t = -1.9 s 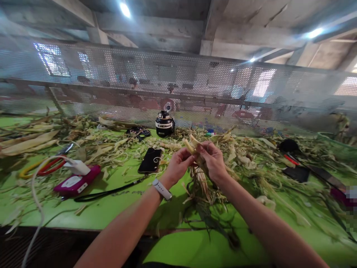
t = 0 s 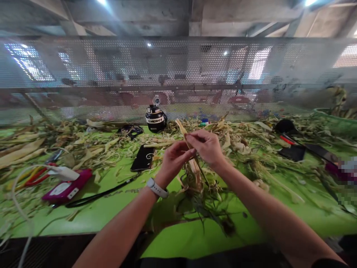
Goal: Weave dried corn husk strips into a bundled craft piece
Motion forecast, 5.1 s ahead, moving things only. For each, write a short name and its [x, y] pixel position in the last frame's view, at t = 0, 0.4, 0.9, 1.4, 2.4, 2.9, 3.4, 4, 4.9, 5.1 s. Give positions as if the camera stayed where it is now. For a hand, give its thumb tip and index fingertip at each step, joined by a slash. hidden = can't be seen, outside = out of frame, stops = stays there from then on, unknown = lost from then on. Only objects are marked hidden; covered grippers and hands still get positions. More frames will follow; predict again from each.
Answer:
pale dried corn husk strip: [186, 138] [186, 130] [170, 127] [171, 135] [169, 141] [176, 141] [177, 142] [178, 141] stops
left hand: [194, 150]/[192, 146] [188, 144]/[188, 144] [177, 138]/[177, 136] [176, 140]/[170, 140] [172, 138]/[173, 143] [181, 144]/[179, 143] [181, 148]/[180, 140] [181, 146]/[177, 148] [182, 147]/[182, 146] [182, 147]/[182, 146]
right hand: [189, 135]/[188, 139] [186, 132]/[187, 134] [183, 143]/[180, 132] [182, 144]/[181, 136] [180, 147]/[184, 155] [184, 142]/[186, 148] [184, 143]/[186, 147] [185, 141]/[185, 146] [182, 145]/[185, 149] [182, 145]/[187, 149]

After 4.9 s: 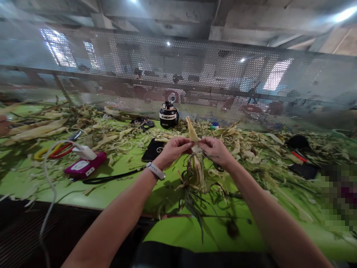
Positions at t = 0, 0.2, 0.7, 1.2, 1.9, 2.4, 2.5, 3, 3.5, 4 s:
pale dried corn husk strip: [194, 139] [194, 139] [193, 141] [196, 144] [200, 143] [197, 144] [197, 144] [196, 148] stops
left hand: [196, 145]/[196, 144] [196, 145]/[195, 145] [196, 148]/[195, 150] [197, 148]/[194, 152] [203, 153]/[196, 155] [202, 153]/[197, 156] [201, 155]/[196, 158] [199, 155]/[196, 156] [200, 158]/[197, 159] [198, 158]/[195, 160]
right hand: [196, 144]/[197, 148] [197, 143]/[199, 148] [196, 145]/[198, 148] [195, 152]/[199, 153] [202, 141]/[203, 143] [200, 143]/[200, 144] [199, 144]/[199, 145] [197, 153]/[197, 156] [199, 156]/[203, 159] [199, 155]/[205, 159]

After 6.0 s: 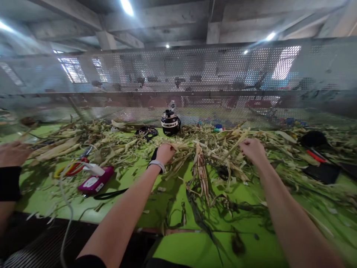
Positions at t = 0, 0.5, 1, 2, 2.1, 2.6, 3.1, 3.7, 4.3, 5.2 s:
pale dried corn husk strip: [235, 147] [186, 139] [188, 142] [195, 147] [200, 150] [208, 151] [217, 149] [203, 158] [204, 164] [201, 161]
left hand: [174, 150]/[175, 150] [188, 142]/[188, 145] [198, 151]/[193, 150] [197, 151]/[194, 157] [200, 154]/[196, 159] [191, 146]/[191, 151] [173, 141]/[173, 148] [202, 162]/[200, 167] [205, 169]/[203, 172] [204, 163]/[203, 167]
right hand: [240, 144]/[239, 148] [210, 146]/[210, 146] [195, 160]/[197, 161] [193, 158]/[200, 160] [196, 155]/[203, 158] [209, 148]/[211, 154] [217, 146]/[221, 152] [200, 159]/[203, 162] [200, 166]/[204, 170] [200, 157]/[206, 164]

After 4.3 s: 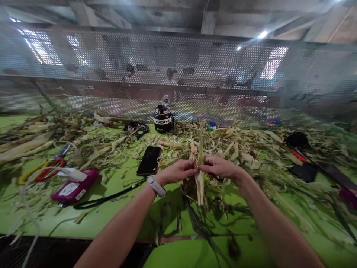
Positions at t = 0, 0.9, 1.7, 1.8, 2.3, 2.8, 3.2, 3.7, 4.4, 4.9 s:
pale dried corn husk strip: [200, 167] [197, 163] [196, 165] [195, 164] [196, 163] [195, 162] [190, 161] [185, 146] [176, 148] [182, 148]
left hand: [201, 172]/[199, 174] [201, 166]/[198, 169] [196, 158]/[194, 164] [196, 156]/[195, 162] [196, 157]/[195, 163] [197, 158]/[199, 160] [191, 153]/[190, 157] [165, 136]/[164, 142] [170, 140]/[169, 140] [185, 147]/[184, 148]
right hand: [197, 170]/[200, 172] [196, 159]/[201, 166] [193, 160]/[197, 164] [193, 157]/[196, 161] [194, 157]/[195, 160] [198, 155]/[195, 160] [200, 154]/[199, 160] [209, 144]/[212, 149] [225, 137]/[221, 144] [190, 160]/[194, 164]

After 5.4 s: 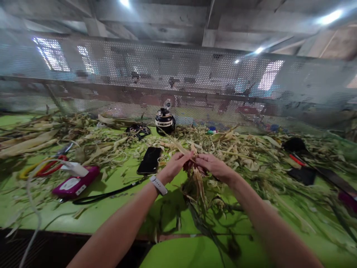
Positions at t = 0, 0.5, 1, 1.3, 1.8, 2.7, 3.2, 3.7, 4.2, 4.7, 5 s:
pale dried corn husk strip: [183, 150] [181, 149] [180, 147] [180, 148] [175, 148] [168, 148] [170, 154] [172, 151] [194, 158] [198, 156] [197, 153]
dark-handled scissors: [216, 171] [216, 171] [216, 171] [214, 169] [217, 174] [196, 162] [194, 160] [198, 159] [204, 148] [215, 144] [208, 146]
left hand: [195, 153]/[191, 165] [188, 145]/[186, 153] [184, 144]/[184, 152] [183, 143]/[180, 152] [184, 145]/[183, 144] [178, 141]/[175, 149] [186, 147]/[182, 153] [186, 147]/[184, 149] [200, 180]/[201, 178] [199, 159]/[200, 165] [199, 156]/[195, 162]
right hand: [193, 159]/[197, 168] [212, 147]/[213, 152] [218, 176]/[220, 174] [219, 177]/[223, 177] [225, 180]/[227, 178] [190, 163]/[197, 167] [190, 161]/[197, 165] [192, 156]/[201, 161] [195, 155]/[205, 149] [203, 146]/[215, 145] [198, 150]/[210, 147]

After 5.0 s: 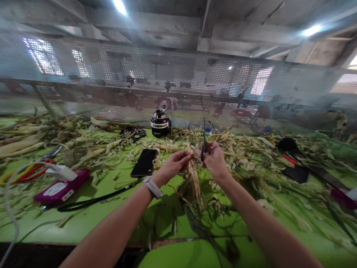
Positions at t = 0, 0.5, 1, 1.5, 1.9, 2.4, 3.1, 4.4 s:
pale dried corn husk strip: [193, 153] [176, 142] [180, 146] [179, 145] [178, 146] [180, 144] [190, 148] [182, 149]
dark-handled scissors: [204, 143] [209, 154] [203, 156] [201, 157] [206, 153] [206, 160] hidden hidden
left hand: [195, 156]/[191, 162] [177, 141]/[178, 143] [184, 145]/[184, 148] [181, 144]/[181, 149] [180, 144]/[181, 150] [181, 144]/[179, 143] [191, 152]/[188, 140] [185, 147]/[184, 148]
right hand: [194, 149]/[206, 147] [200, 156]/[206, 156] [195, 159]/[204, 159] [193, 162]/[200, 163] [197, 155]/[204, 157] [206, 163]/[213, 165] [188, 155]/[190, 159] [185, 160]/[192, 167]

